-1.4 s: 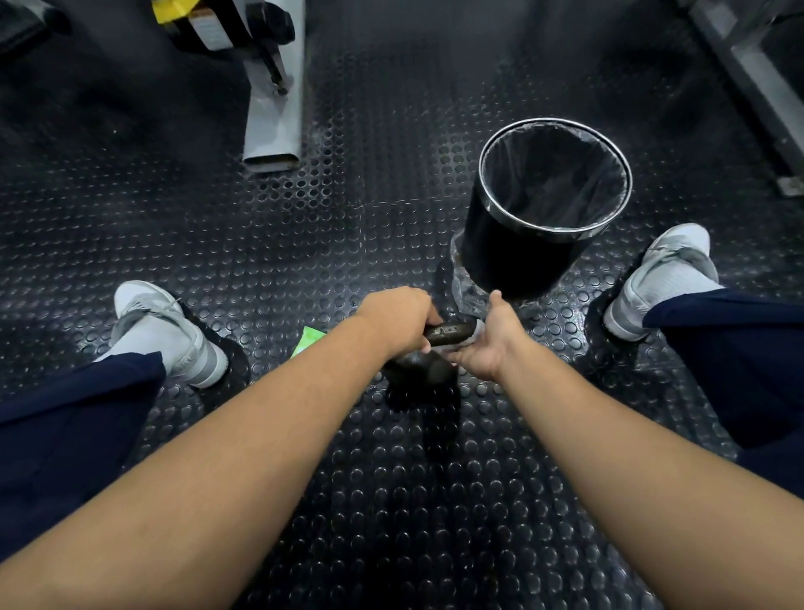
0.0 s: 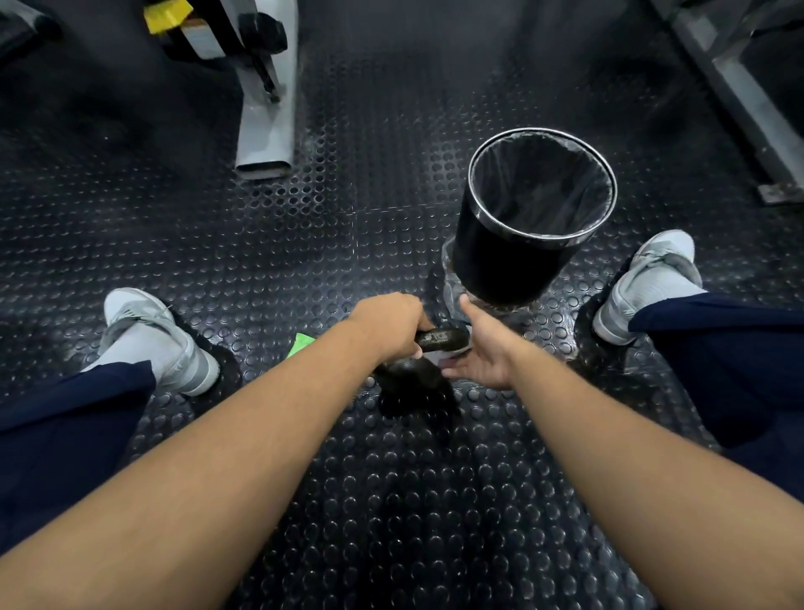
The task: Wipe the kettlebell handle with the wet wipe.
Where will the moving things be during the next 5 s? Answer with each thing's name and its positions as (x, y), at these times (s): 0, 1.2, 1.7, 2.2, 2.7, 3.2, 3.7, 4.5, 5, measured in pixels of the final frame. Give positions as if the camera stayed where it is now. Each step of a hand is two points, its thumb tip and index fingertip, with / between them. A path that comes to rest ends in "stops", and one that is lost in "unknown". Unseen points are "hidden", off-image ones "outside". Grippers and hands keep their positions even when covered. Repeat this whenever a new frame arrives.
white wet wipe: (450, 353) (449, 363) (460, 341) (467, 339) (467, 342) (484, 371) (403, 392) (443, 360) (440, 343)
left hand: (420, 351)/(432, 332) (421, 350)/(432, 329) (420, 352)/(432, 330) (420, 350)/(432, 328) (422, 348)/(433, 323) (463, 347)/(453, 357) (403, 384)/(420, 395) (468, 372)/(472, 366) (472, 389)/(466, 376)
right hand: (459, 293)/(445, 331) (451, 292)/(432, 330) (462, 277)/(441, 331) (473, 287)/(451, 333) (464, 323)/(457, 336) (476, 369)/(461, 374) (484, 327)/(470, 318) (459, 353)/(454, 311) (463, 359)/(453, 312)

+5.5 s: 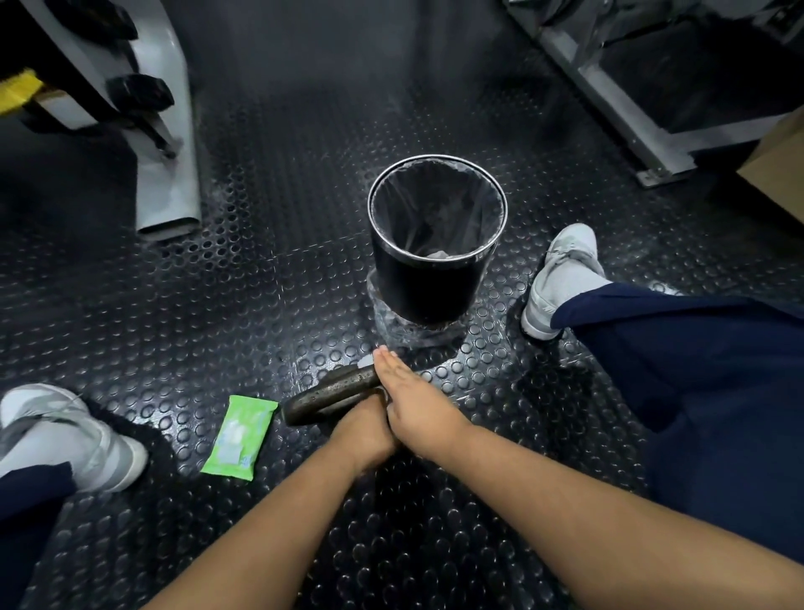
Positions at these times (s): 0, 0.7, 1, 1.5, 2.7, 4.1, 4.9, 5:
white wet wipe: (366, 363) (374, 400) (369, 364) (374, 397) (376, 400) (379, 397) (340, 418) (337, 406)
left hand: (400, 425)/(395, 415) (390, 432)/(378, 429) (388, 417)/(389, 398) (400, 435)/(387, 414) (398, 452)/(383, 413) (386, 396)/(397, 403) (317, 418)/(320, 405) (313, 407)/(316, 397)
right hand: (398, 391)/(378, 344) (395, 389)/(378, 343) (399, 390)/(381, 344) (392, 392)/(379, 346) (391, 394)/(377, 349) (403, 386)/(385, 348) (356, 414)/(345, 412) (352, 407)/(347, 405)

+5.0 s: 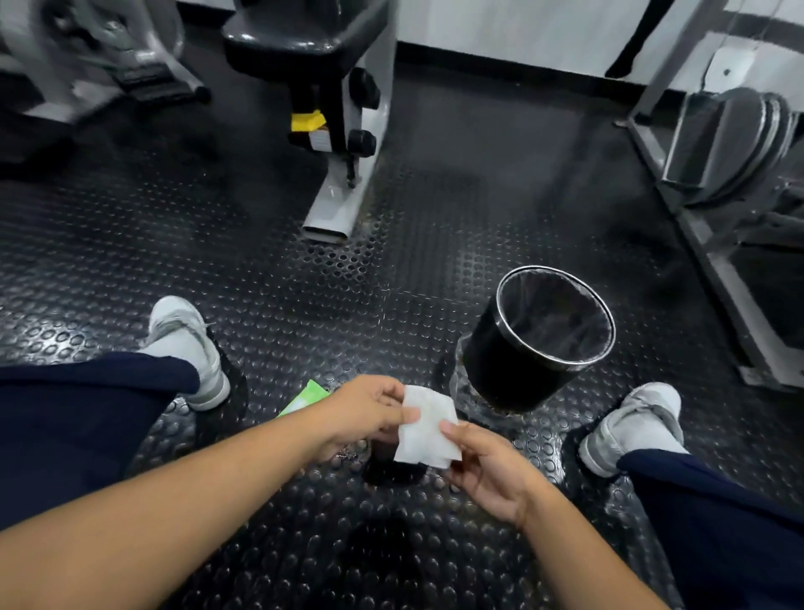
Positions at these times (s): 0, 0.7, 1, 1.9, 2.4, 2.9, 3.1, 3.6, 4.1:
white wet wipe: (428, 426) (415, 411) (398, 409) (429, 409) (436, 412) (436, 417) (428, 411) (433, 413) (419, 409)
left hand: (418, 417)/(418, 410) (372, 432)/(377, 395) (369, 421)/(383, 407) (371, 418)/(380, 393) stops
right hand: (440, 432)/(429, 431) (415, 432)/(423, 396) (367, 456)/(396, 404) (384, 437)/(423, 388) (392, 455)/(433, 402) (397, 465)/(435, 413) (384, 438)/(424, 392) (403, 450)/(440, 401) (389, 460)/(424, 404)

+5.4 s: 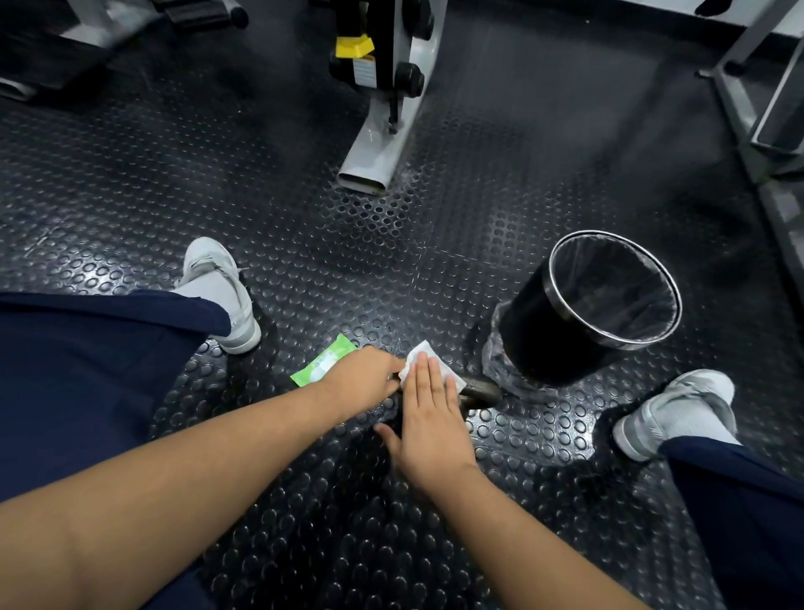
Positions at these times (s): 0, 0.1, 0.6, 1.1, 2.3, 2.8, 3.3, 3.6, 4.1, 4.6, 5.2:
white wet wipe: (428, 367) (428, 370) (430, 369) (430, 375) (442, 371) (445, 372) (449, 374) stops
left hand: (391, 377)/(391, 384) (393, 379)/(391, 387) (395, 379)/(407, 382) (401, 378)/(415, 373) (406, 379)/(412, 368) (408, 380)/(416, 353) stops
right hand: (379, 418)/(418, 362) (377, 425)/(417, 365) (380, 425)/(420, 364) (384, 434)/(422, 372) (400, 417)/(441, 360) (403, 424)/(444, 367) (406, 432)/(448, 369) (415, 423)/(455, 362) (410, 425)/(455, 361) (412, 430)/(455, 362) (413, 431)/(454, 362)

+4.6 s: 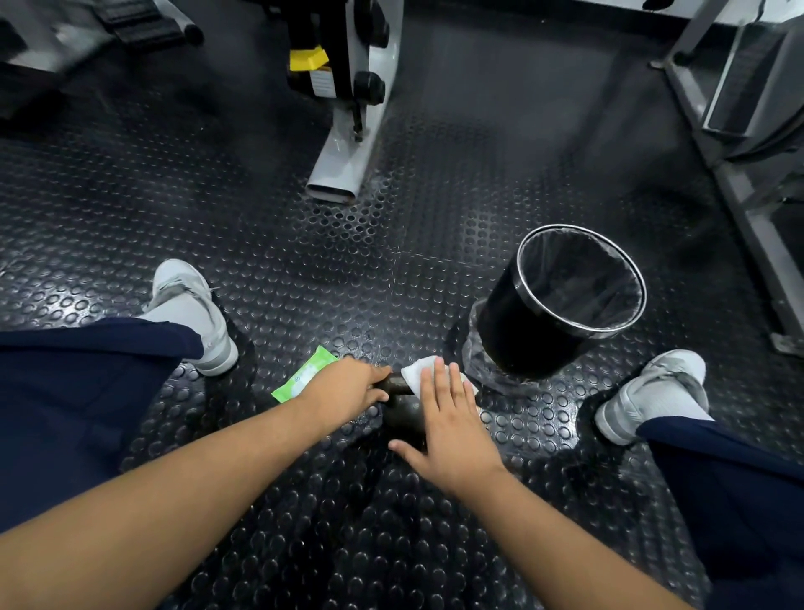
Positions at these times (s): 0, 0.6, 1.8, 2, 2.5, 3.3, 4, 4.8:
right hand: (392, 437)/(431, 365) (393, 438)/(430, 365) (385, 442)/(418, 367) (380, 429)/(409, 361) (385, 445)/(406, 372) (381, 443)/(404, 372) (377, 424)/(405, 358) (383, 439)/(409, 369)

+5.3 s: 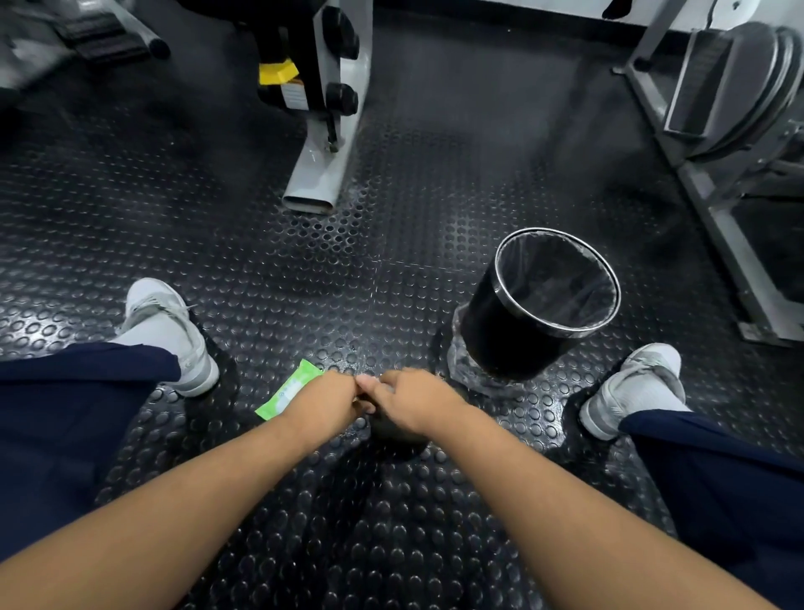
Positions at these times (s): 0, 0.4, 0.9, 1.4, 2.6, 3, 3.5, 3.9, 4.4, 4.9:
white wet wipe: (403, 394) (397, 401) (400, 394) hidden (378, 384) (385, 385) (395, 384) (402, 381) stops
left hand: (365, 401)/(361, 406) (368, 400)/(368, 397) (366, 400)/(369, 395) (367, 402)/(366, 396) (355, 399)/(362, 399) (361, 400)/(368, 394) (372, 398)/(373, 385) (373, 397)/(374, 377) (372, 399)/(373, 384) (372, 396)/(375, 375)
right hand: (360, 376)/(384, 383) (359, 354)/(395, 368) (357, 353)/(396, 361) (368, 373)/(402, 382) (363, 388)/(382, 383) (370, 385)/(394, 383) (384, 395)/(406, 384) (407, 416)/(412, 376) (407, 418)/(404, 373) (413, 423)/(409, 370)

